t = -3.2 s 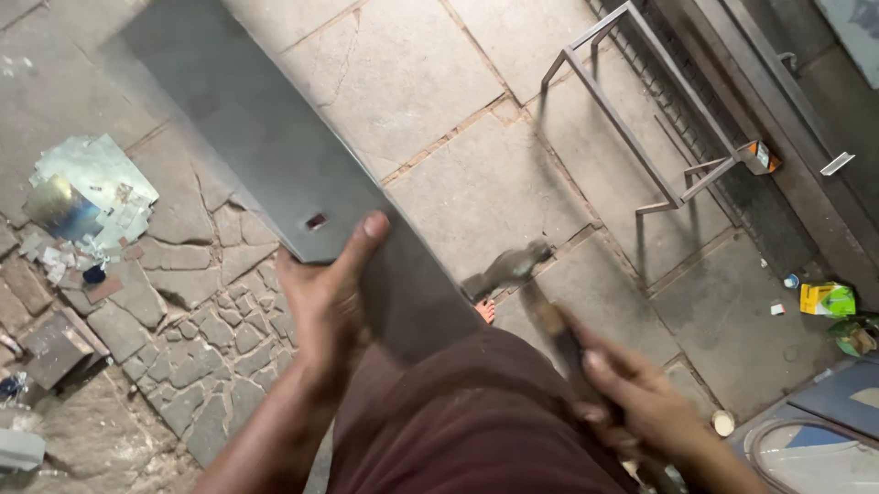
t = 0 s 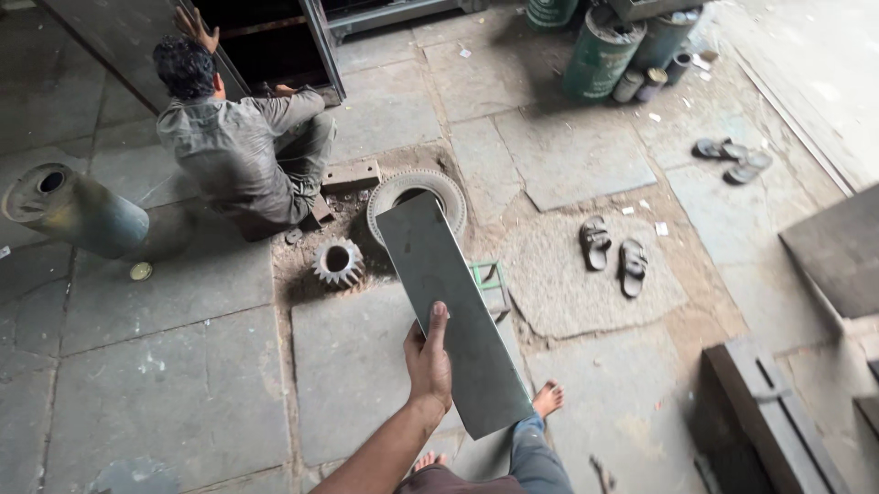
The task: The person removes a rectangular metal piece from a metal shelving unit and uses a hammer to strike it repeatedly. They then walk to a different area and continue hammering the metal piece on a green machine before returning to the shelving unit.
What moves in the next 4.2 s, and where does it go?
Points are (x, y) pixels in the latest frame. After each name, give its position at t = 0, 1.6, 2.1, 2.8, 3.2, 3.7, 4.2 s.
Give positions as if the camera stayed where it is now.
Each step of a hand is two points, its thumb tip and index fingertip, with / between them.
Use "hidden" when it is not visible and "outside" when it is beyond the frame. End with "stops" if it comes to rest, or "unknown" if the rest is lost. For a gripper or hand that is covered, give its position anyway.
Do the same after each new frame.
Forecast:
rectangular grey sheet-metal piece with slot: (450, 313) outside outside outside outside outside outside
left hand: (438, 308)/(446, 309) outside outside outside outside outside/(295, 0) outside/(269, 7)

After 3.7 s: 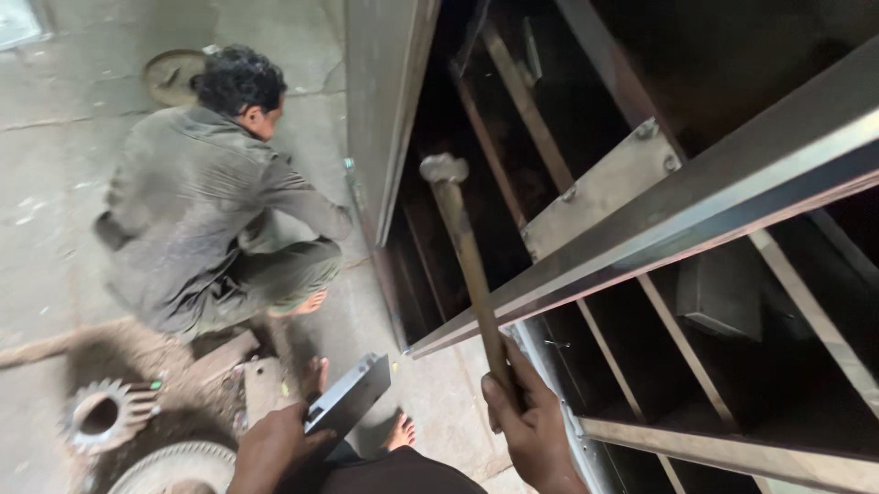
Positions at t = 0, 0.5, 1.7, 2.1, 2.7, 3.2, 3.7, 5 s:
rectangular grey sheet-metal piece with slot: (343, 401) (360, 358) (341, 336) (349, 348) (350, 318) (350, 297) (379, 300) (491, 148)
ball-peen hammer with wooden handle: (474, 281) (578, 190) (631, 42) hidden hidden hidden hidden (612, 62)
thin dark metal chisel: hidden hidden hidden hidden hidden (387, 336) (418, 371) (472, 250)
left hand: (330, 435)/(305, 420) (329, 382)/(328, 356) (305, 353)/(308, 327) (309, 360)/(320, 333) (323, 324)/(318, 313) (298, 304)/(343, 275) (330, 306)/(385, 273) (439, 142)/(454, 162)
right hand: (484, 384)/(501, 343) (509, 339)/(562, 301) (672, 41)/(680, 38) unknown

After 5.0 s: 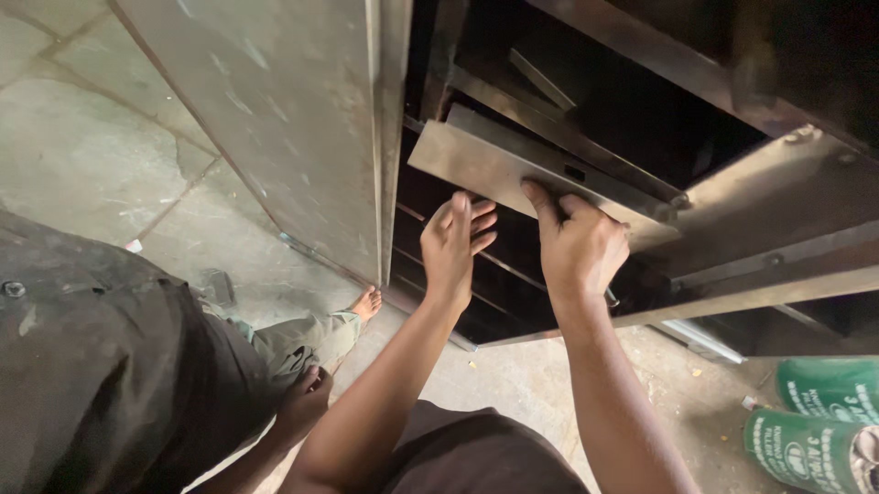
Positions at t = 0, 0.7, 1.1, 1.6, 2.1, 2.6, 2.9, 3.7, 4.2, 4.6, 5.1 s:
rectangular grey sheet-metal piece with slot: (536, 178) (549, 163) (547, 159) (530, 165) (520, 166) (521, 163) (526, 165) (567, 156) (533, 119) (535, 117) (545, 113)
thin dark metal chisel: (610, 295) (596, 254) hidden hidden hidden hidden hidden (562, 253) (564, 248) (571, 249) (627, 234)
left hand: (462, 202)/(473, 202) (480, 150)/(484, 168) (482, 145)/(479, 138) (470, 146)/(467, 137) (473, 148)/(465, 133) (470, 150)/(459, 137) (467, 152)/(461, 142) (489, 149)/(483, 135) (491, 137)/(493, 131) (498, 141)/(494, 118) (495, 121)/(498, 101)
right hand: (526, 184)/(555, 215) (521, 154)/(548, 184) (526, 153)/(551, 182) (515, 157)/(530, 183) (514, 155)/(532, 194) (518, 161)/(533, 198) (514, 159)/(532, 197) (533, 140)/(551, 175) (536, 136)/(552, 169) (540, 141)/(558, 158) (555, 124)/(568, 150)

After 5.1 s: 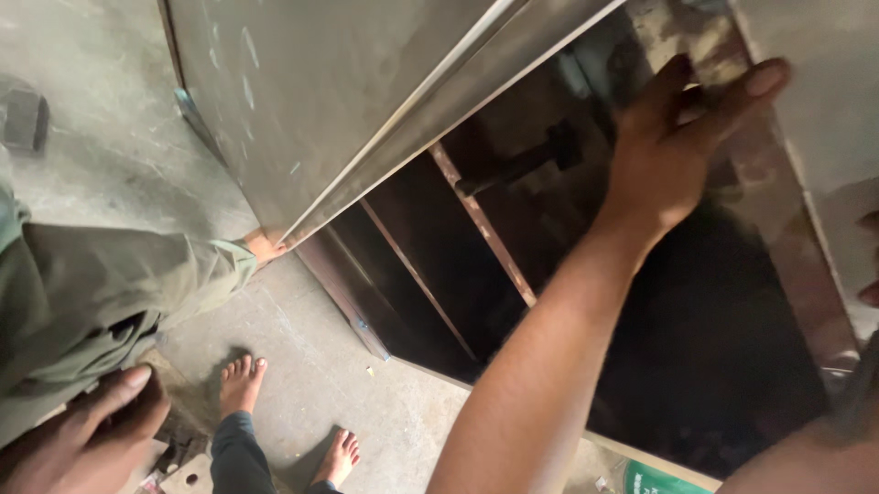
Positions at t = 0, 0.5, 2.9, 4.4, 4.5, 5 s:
rectangular grey sheet-metal piece with slot: (831, 123) (831, 147) outside outside outside outside
thin dark metal chisel: (860, 381) (776, 366) hidden outside outside outside
left hand: (769, 87)/(712, 65) (747, 127)/(643, 77) outside outside outside outside
right hand: (832, 150)/(792, 201) (874, 169)/(828, 203) unknown

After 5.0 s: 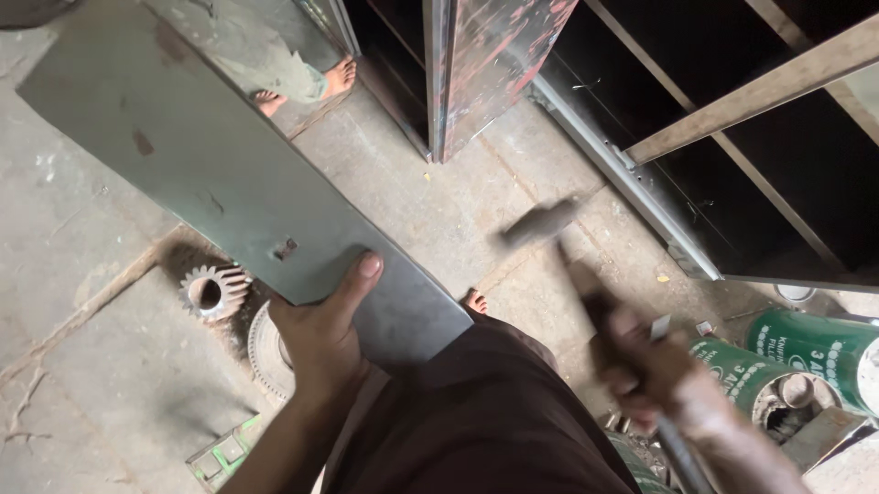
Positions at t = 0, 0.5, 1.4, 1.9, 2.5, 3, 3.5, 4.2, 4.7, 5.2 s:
rectangular grey sheet-metal piece with slot: (247, 192) (261, 198) (283, 198) (288, 208) (317, 206) (339, 195) (344, 187) (323, 210) (330, 202) (304, 194)
ball-peen hammer with wooden handle: (593, 299) (543, 309) (620, 268) (549, 286) (569, 277) (533, 257) (661, 183) (566, 257) (568, 296) (505, 321)
thin dark metal chisel: (657, 333) (611, 343) (657, 351) (618, 324) (626, 312) (603, 306) (666, 293) hidden hidden hidden
left hand: (369, 255)/(351, 239) (369, 251)/(351, 237) (392, 264)/(380, 250) (393, 272)/(383, 256) (416, 286)/(403, 267) (446, 270)/(416, 238) (446, 270)/(424, 245) (301, 267)/(398, 217) (357, 284)/(385, 218) (326, 276)/(363, 223)
right hand: (645, 326)/(628, 358) (620, 306)/(605, 352) (634, 295)/(621, 344) (595, 312)/(591, 360) (633, 294)/(620, 327) (654, 266)/(629, 297) (629, 248)/(593, 246) (575, 304)/(588, 232) (570, 342)/(546, 286) (511, 334)/(486, 290)

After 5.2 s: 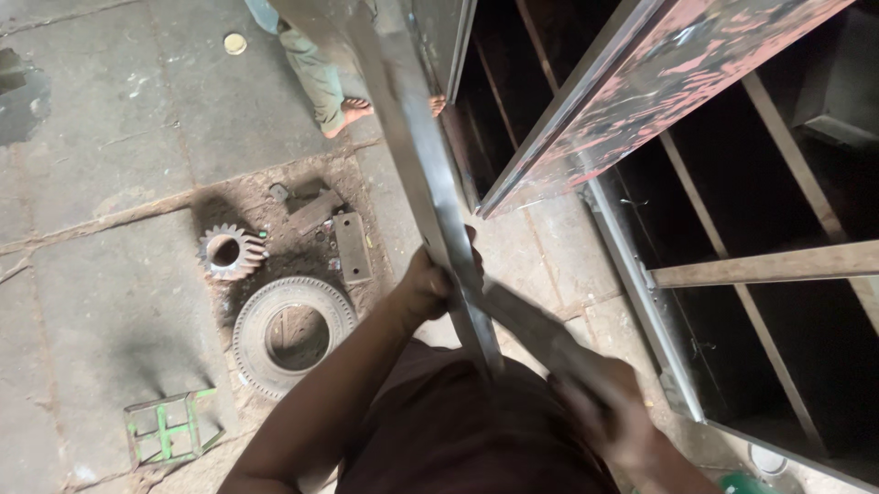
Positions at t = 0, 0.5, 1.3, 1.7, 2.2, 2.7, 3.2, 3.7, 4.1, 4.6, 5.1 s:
rectangular grey sheet-metal piece with slot: (429, 199) (398, 182) (411, 176) (376, 172) (384, 174) (369, 181) (412, 196) (454, 211) (458, 212) (454, 181) (435, 133)
ball-peen hammer with wooden handle: (566, 364) (701, 420) (590, 351) (745, 457) (584, 384) (701, 434) (584, 384) (661, 407) (589, 305) (583, 368) (540, 324)
left hand: (422, 270)/(458, 241) (408, 245)/(438, 238) (429, 246)/(448, 221) (408, 242)/(426, 235) (426, 248)/(437, 241) (383, 223)/(421, 235) (425, 247)/(453, 226) (474, 287)/(491, 239) (476, 304)/(489, 249) (462, 222)/(454, 223) (431, 151)/(412, 154)
right hand: (568, 377)/(557, 332) (589, 383)/(570, 344) (597, 395)/(592, 360) (617, 420)/(606, 394) (608, 438)/(593, 403) (668, 465)/(645, 430) (597, 414)/(593, 377) (612, 378)/(610, 343) (600, 346)/(583, 313) (579, 361)/(577, 366) (537, 339)/(540, 326)

